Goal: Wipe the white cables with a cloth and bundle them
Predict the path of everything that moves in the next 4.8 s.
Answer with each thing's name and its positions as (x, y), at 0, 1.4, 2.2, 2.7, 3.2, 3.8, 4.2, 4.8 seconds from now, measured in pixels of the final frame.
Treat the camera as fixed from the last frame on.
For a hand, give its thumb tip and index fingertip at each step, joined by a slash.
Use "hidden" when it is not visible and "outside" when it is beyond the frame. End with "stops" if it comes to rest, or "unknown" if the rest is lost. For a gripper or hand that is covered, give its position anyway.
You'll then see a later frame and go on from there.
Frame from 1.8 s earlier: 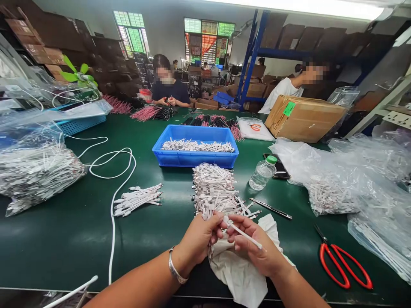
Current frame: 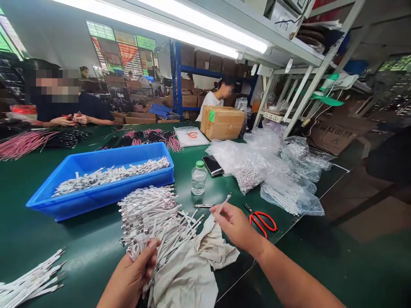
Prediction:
bunch of short white cables: (143, 261) (121, 261) (109, 265) (124, 262) (123, 262) (126, 271) (136, 272) (137, 280)
single short white cable: (222, 206) (255, 175) (160, 222) (161, 233) (157, 239) (160, 251) (159, 273) (156, 266)
left hand: (161, 240)/(158, 253) (132, 236)/(140, 240) (122, 239)/(130, 245) (148, 252)/(147, 244) (148, 252)/(146, 247) (141, 245)/(143, 265) (146, 244)/(152, 263) (150, 251)/(163, 248)
right hand: (215, 211)/(213, 212) (248, 173)/(247, 174) (166, 227)/(158, 229) (174, 224)/(166, 227) (173, 230)/(164, 233) (161, 253)/(160, 265) (155, 265)/(163, 275) (155, 255)/(163, 266)

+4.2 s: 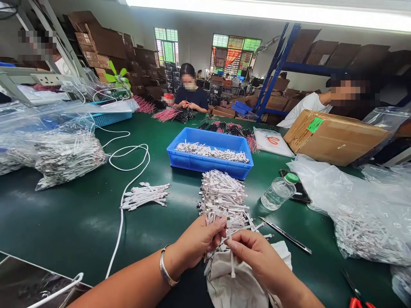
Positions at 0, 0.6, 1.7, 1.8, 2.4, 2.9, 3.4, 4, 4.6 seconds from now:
bunch of short white cables: (215, 233) (217, 241) (223, 235) (222, 238) (222, 239) (220, 242) (218, 242) (227, 237) (225, 238)
single short white cable: (231, 252) (231, 243) hidden hidden hidden hidden hidden hidden hidden
left hand: (228, 218)/(225, 236) (233, 227)/(240, 233) (236, 239)/(234, 243) (234, 232)/(231, 241) (234, 230)/(227, 238) (233, 230)/(228, 241) (232, 228)/(231, 237) (241, 239)/(231, 247) (238, 235)/(232, 261)
right hand: (229, 241)/(230, 254) (232, 233)/(232, 247) (238, 225)/(235, 230) (238, 225)/(236, 231) (235, 228)/(231, 231) (241, 220)/(234, 229) (245, 217)/(242, 232) (242, 223)/(239, 231) (241, 226)/(237, 234)

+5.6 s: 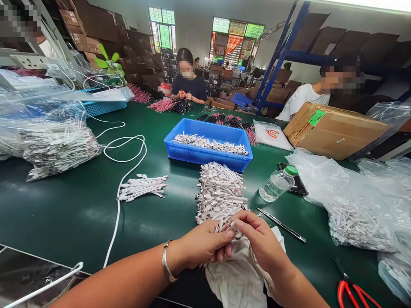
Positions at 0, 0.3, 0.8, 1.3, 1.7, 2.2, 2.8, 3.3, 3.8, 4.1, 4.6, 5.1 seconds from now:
bunch of short white cables: (223, 230) (224, 236) (223, 239) (222, 243) (222, 231) (223, 229) (227, 227) (226, 227) (225, 232) (226, 230) (226, 224) (227, 222)
left hand: (239, 231)/(230, 255) (241, 241)/(231, 262) (241, 245)/(232, 258) (240, 248)/(237, 244) (237, 231)/(235, 231) (232, 226)/(241, 218) (237, 242)/(233, 212) (233, 227)/(235, 212) (230, 233)/(235, 214) (230, 235)/(236, 213) (230, 227)/(232, 205) (221, 203)/(222, 207)
right hand: (237, 220)/(233, 226) (235, 227)/(230, 218) (232, 224)/(225, 221) (237, 214)/(230, 213) (243, 214)/(238, 198) (219, 245)/(209, 237) (226, 234)/(218, 236) (223, 232)/(221, 243) (229, 230)/(222, 251) (229, 227)/(231, 258) (228, 223)/(220, 232) (226, 225)/(226, 241)

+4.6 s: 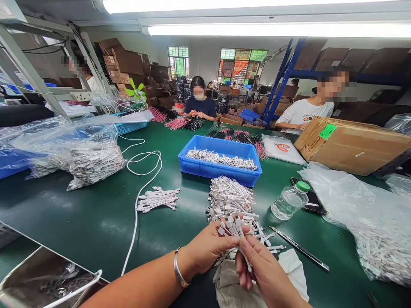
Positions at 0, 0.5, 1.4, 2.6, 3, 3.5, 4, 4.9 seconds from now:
bunch of short white cables: (238, 239) (238, 236) (247, 231) (245, 232) (245, 233) (244, 235) (242, 234) (241, 231)
left hand: (241, 241)/(243, 220) (232, 216)/(233, 221) (239, 226)/(234, 226) (231, 216)/(233, 218) (231, 215)/(235, 217) (231, 216)/(237, 222) (230, 216)/(231, 203) (238, 237)/(233, 202)
right hand: (239, 237)/(232, 247) (237, 239)/(238, 258) (244, 230)/(242, 244) (245, 230)/(236, 231) (244, 231)/(241, 244) (245, 234)/(237, 249) (241, 237)/(230, 239) (241, 233)/(237, 248)

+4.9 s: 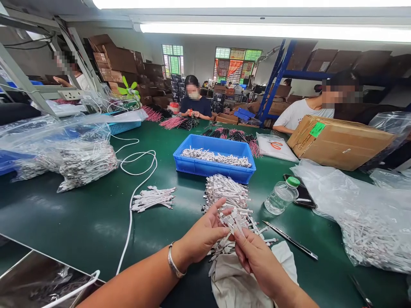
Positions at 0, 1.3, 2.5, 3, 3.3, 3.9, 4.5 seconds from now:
bunch of short white cables: (235, 226) (233, 238) (234, 248) (233, 245) (235, 240) (224, 247) (225, 248)
left hand: (232, 232)/(227, 199) (232, 226)/(231, 205) (229, 216)/(233, 212) (234, 229)/(229, 216) (233, 222)/(228, 207) (235, 227)/(240, 230) (235, 227)/(241, 228)
right hand: (235, 228)/(231, 243) (232, 231)/(226, 247) (232, 235)/(221, 247) (227, 242)/(226, 251) (229, 240)/(225, 252) (228, 241)/(219, 241) (231, 234)/(226, 238)

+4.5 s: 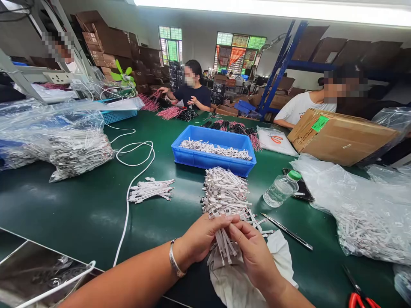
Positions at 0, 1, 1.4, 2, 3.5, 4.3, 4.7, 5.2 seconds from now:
bunch of short white cables: (223, 240) (223, 239) (223, 238) (225, 237) (225, 237) (219, 234) (220, 233) (218, 230)
left hand: (234, 220)/(240, 220) (234, 218)/(238, 218) (232, 216)/(237, 217) (233, 216)/(237, 217) (233, 216)/(238, 220) (234, 221)/(240, 219) (234, 226)/(238, 214) (227, 211)/(236, 214)
right hand: (230, 226)/(224, 229) (230, 228)/(225, 233) (230, 227)/(225, 233) (233, 221)/(226, 226) (239, 215)/(224, 225) (233, 225)/(228, 231) (233, 223)/(228, 227) (237, 225)/(224, 222)

